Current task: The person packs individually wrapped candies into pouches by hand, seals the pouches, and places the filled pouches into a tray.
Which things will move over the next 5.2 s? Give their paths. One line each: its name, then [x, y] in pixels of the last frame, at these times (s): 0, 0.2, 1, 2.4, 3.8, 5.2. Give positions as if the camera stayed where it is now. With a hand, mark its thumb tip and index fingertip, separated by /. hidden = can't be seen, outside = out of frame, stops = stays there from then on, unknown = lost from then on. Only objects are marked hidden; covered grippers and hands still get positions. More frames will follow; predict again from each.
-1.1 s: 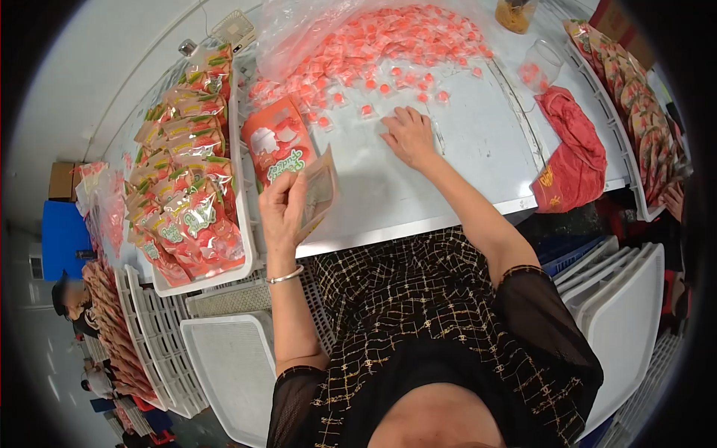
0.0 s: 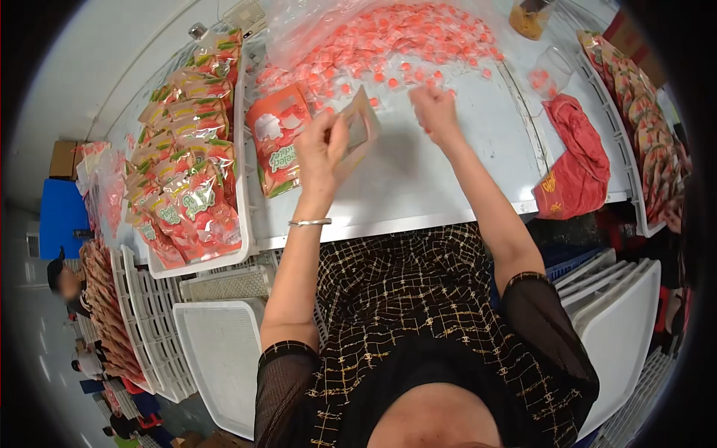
red and green candy pouch: [357, 130] [379, 118] [358, 137] [345, 178] [342, 195] [328, 186]
handful of wrapped red candies: [429, 101] [396, 81] hidden hidden hidden hidden
handful of wrapped red candies: hidden hidden hidden [439, 105] [458, 104] [458, 104]
left hand: [341, 117]/[338, 127] [361, 105]/[356, 115] [342, 103]/[341, 118] [299, 158]/[303, 182] [292, 172]/[299, 190] [269, 170]/[281, 187]
right hand: [409, 97]/[411, 99] [381, 49]/[378, 58] [366, 140]/[362, 143] [446, 98]/[452, 93] [530, 337]/[509, 400] [481, 72]/[471, 68]

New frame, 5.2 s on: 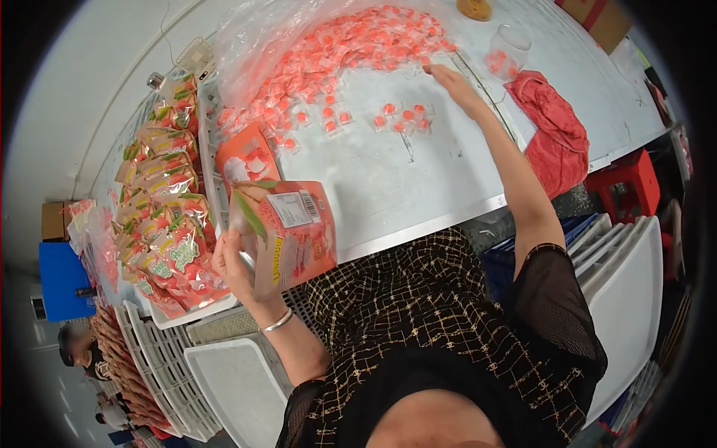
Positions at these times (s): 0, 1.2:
red and green candy pouch: [289, 232] [308, 190]
left hand: [230, 228]/[245, 242] [284, 156]/[289, 169]
right hand: [430, 71]/[421, 69] [330, 165]/[316, 171]

